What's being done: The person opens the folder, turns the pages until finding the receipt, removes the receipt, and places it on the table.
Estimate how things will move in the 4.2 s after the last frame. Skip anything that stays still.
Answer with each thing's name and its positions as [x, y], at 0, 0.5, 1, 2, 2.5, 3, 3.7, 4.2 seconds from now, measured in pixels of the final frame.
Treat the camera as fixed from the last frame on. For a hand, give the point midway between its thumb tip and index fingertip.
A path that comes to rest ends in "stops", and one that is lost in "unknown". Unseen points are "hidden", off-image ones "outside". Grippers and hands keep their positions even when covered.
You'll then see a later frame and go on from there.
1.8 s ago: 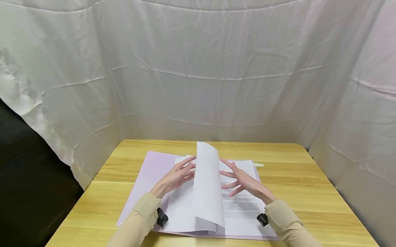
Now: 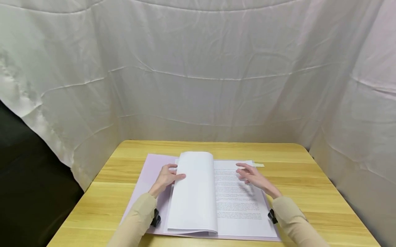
left hand: [182, 171] [178, 173] [176, 173] [178, 174] [183, 176] [187, 181] [188, 182] unknown
right hand: [238, 168] [239, 172] [241, 172] [245, 166] [249, 161] [250, 160] [252, 160] [253, 162]

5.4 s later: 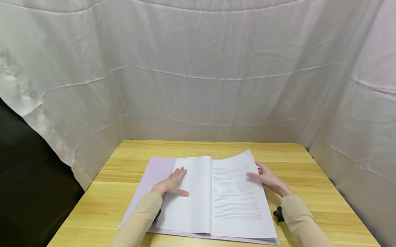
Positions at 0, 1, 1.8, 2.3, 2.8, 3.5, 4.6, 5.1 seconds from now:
white printed page: [238, 195] [238, 192] [233, 190] [225, 189] [222, 189] [214, 188] [209, 188] [204, 189]
left hand: [188, 182] [189, 179] [191, 175] [195, 171] [200, 167] [205, 166] [201, 166] [195, 168]
right hand: [248, 169] [247, 167] [243, 160] [241, 160] [238, 159] [237, 160] [233, 163] [235, 164]

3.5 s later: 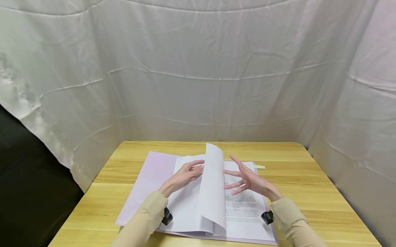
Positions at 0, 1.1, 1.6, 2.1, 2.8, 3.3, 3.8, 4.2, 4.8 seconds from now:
white printed page: [213, 188] [207, 188] [202, 189] [196, 191] [189, 194] stops
left hand: [204, 167] [199, 167] [194, 168] [186, 170] [177, 175] [176, 176] [179, 178] stops
right hand: [235, 160] [231, 162] [233, 164] [239, 165] [245, 163] [246, 164] [246, 164] [247, 162] [249, 162]

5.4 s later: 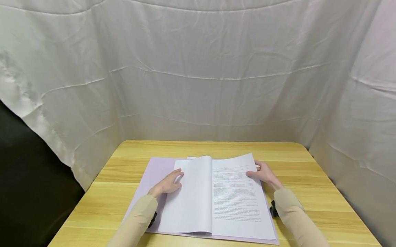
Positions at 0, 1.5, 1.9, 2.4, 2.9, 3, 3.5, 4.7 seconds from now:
white printed page: [238, 196] [239, 193] [238, 192] [233, 190] [230, 189] [229, 189] [221, 189] [211, 190]
left hand: [183, 179] [185, 177] [185, 177] [186, 175] [189, 172] [190, 171] [200, 169] [202, 167]
right hand: [248, 169] [247, 171] [246, 168] [244, 163] [239, 161] [238, 161] [233, 162] [228, 166]

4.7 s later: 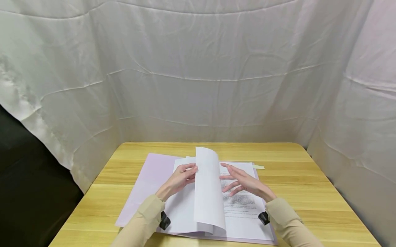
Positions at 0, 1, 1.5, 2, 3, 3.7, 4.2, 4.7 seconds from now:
white printed page: [209, 190] [192, 193] [188, 196] stops
white printed page: [239, 200] [239, 200] [239, 200] [239, 200] [232, 193] [229, 192] stops
left hand: [200, 168] [180, 173] [176, 177] [178, 179] [186, 184] unknown
right hand: [226, 166] [243, 169] [246, 168] [248, 165] [249, 163] stops

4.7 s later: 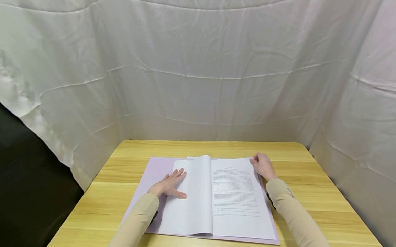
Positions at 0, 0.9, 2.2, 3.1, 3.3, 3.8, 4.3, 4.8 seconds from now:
white printed page: [238, 197] [238, 196] [238, 192] [234, 190] [232, 189] [222, 189] [214, 190] [213, 191]
right hand: [254, 160] [249, 164] [246, 165] [245, 156] [242, 156] [235, 158] [231, 159] [232, 159]

